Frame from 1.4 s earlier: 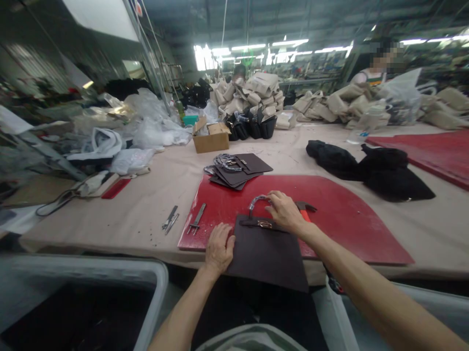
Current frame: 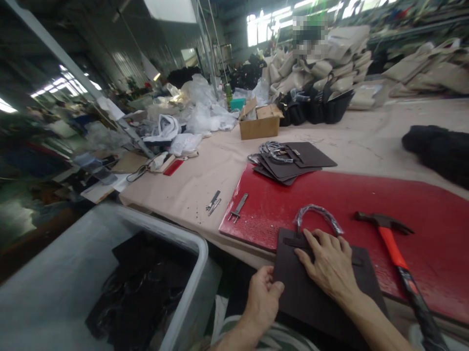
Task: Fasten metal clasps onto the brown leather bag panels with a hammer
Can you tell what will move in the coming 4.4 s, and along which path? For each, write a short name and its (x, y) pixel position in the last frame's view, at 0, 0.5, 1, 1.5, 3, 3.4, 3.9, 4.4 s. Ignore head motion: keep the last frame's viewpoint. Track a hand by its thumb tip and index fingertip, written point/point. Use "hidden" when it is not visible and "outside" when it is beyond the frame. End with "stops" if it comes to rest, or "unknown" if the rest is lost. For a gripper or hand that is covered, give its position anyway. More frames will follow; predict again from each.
two-pronged metal punch: (239, 207) (239, 207) (242, 208) (261, 214) (262, 222) (255, 234) (257, 238) (265, 240)
left hand: (284, 284)/(282, 273) (239, 214)/(239, 212) (241, 215)/(239, 215) (267, 215)/(261, 213) (272, 226)/(270, 226) (265, 238)/(264, 234) (269, 243)/(269, 240) (276, 246)/(278, 239)
right hand: (300, 247)/(304, 231) (294, 252)/(301, 233) (296, 250)/(300, 234) (298, 249)/(300, 235) (286, 259)/(301, 235) (287, 262)/(299, 233) (285, 262)/(292, 237) (285, 260)/(289, 238)

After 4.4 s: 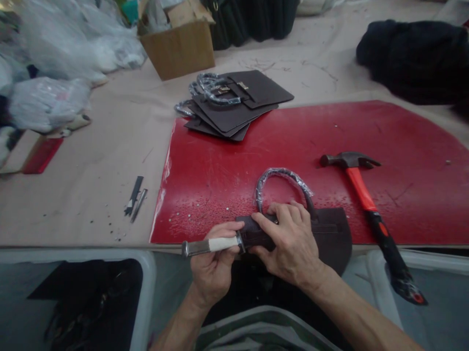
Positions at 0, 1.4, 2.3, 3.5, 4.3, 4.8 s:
brown leather bag panel with wrapped handle: (295, 248) (293, 251) (294, 249) (301, 266) (309, 265) (309, 265)
two-pronged metal punch: (216, 245) (231, 266) (227, 268) (242, 237) (248, 223) (251, 220)
left hand: (234, 244)/(235, 235) (243, 249)/(249, 245) (240, 252)/(246, 243) (250, 238)/(256, 233) (251, 228)/(258, 224) (251, 227)/(259, 221)
right hand: (252, 244)/(253, 215) (252, 246)/(254, 216) (257, 240)/(254, 215) (257, 200)/(266, 198) (341, 198)/(355, 190) (374, 220)/(379, 221)

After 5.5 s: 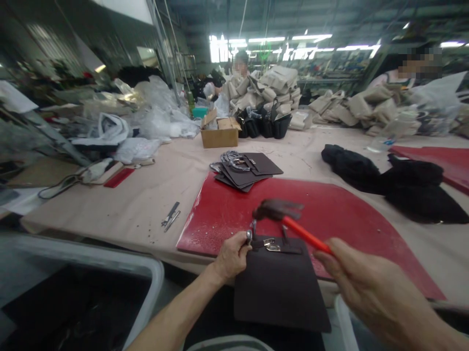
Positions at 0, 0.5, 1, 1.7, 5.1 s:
brown leather bag panel with wrapped handle: (279, 281) (279, 281) (279, 281) (280, 284) (285, 289)
claw hammer with red and black handle: (326, 251) (320, 266) (326, 258) (332, 249) (332, 249)
left hand: (246, 245)/(251, 242) (245, 244)/(250, 241) (246, 245)/(252, 242) (245, 243)/(249, 239) (264, 238)/(263, 235)
right hand: (317, 261)/(325, 270) (316, 269)/(321, 279) unknown

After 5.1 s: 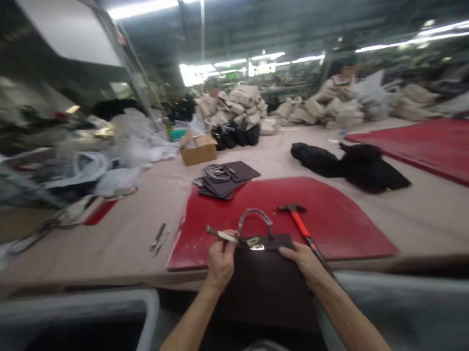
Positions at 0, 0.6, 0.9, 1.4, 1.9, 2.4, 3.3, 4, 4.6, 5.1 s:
brown leather bag panel with wrapped handle: (267, 281) (275, 290) (273, 288) (273, 282) (270, 280) (269, 282) (268, 279) (264, 276) (265, 278) (265, 281)
two-pronged metal punch: (224, 236) (258, 233) (256, 231) (255, 228) (258, 228) (257, 224) (254, 228) (257, 230) (260, 229) (260, 226)
left hand: (243, 238)/(244, 236) (271, 239)/(271, 237) (267, 238)/(267, 237) (266, 236)/(267, 235) (267, 235)/(269, 234) (268, 232)/(270, 232) (264, 234)/(266, 233) (267, 238)/(269, 238) (268, 238)/(271, 237) (268, 237)/(271, 235)
right hand: (281, 249)/(277, 247) (284, 261)/(276, 254) (285, 260)/(275, 253) (281, 252)/(273, 250) (280, 253)/(272, 248) (283, 259)/(274, 251) (283, 263)/(274, 255) (282, 263)/(272, 256) (281, 260)/(273, 253) (280, 255)/(272, 251)

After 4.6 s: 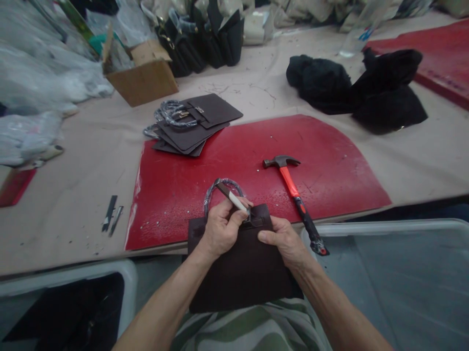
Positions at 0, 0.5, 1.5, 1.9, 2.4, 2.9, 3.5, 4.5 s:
brown leather bag panel with wrapped handle: (240, 261) (240, 268) (233, 253) stops
claw hammer with red and black handle: (295, 195) (295, 195) (295, 195) (297, 197) (452, 202) outside (308, 199) (302, 207)
two-pronged metal punch: (234, 199) (234, 195) (250, 203) (252, 202) (254, 198) (255, 200) (254, 197) (161, 189)
left hand: (246, 210)/(249, 206) (245, 209)/(250, 204) (251, 213)/(256, 209) (252, 213)/(256, 210) (252, 213)/(255, 212) (252, 213)/(255, 213) (252, 213)/(254, 211) (180, 209)/(182, 206)
right hand: (261, 236)/(252, 223) (260, 234)/(251, 222) (273, 229)/(276, 227) (299, 209)/(298, 202) (393, 219)/(372, 233) (380, 278)/(390, 289) (297, 203)/(295, 197) (253, 215)/(250, 211)

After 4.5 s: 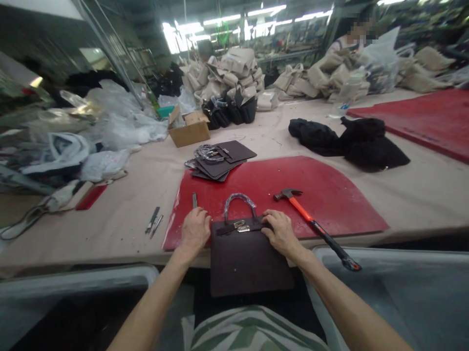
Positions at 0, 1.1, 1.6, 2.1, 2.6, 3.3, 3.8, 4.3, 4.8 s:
flat dark metal punch: (152, 219) (152, 219) (152, 219) (153, 213) (141, 218) (215, 226) (223, 231) (227, 232) (230, 232)
left hand: (209, 217)/(209, 217) (226, 223)/(225, 224) (165, 219)/(167, 218) (156, 220)/(151, 223) (148, 221)/(144, 222) (221, 232)/(218, 227) (229, 234)/(229, 230) (233, 235)/(233, 230) (235, 233)/(238, 230)
right hand: (265, 228)/(262, 224) (257, 224)/(255, 214) (253, 223)/(255, 211) (252, 222)/(255, 210) (251, 232)/(251, 216) (247, 242)/(248, 224) (243, 247)/(242, 224) stops

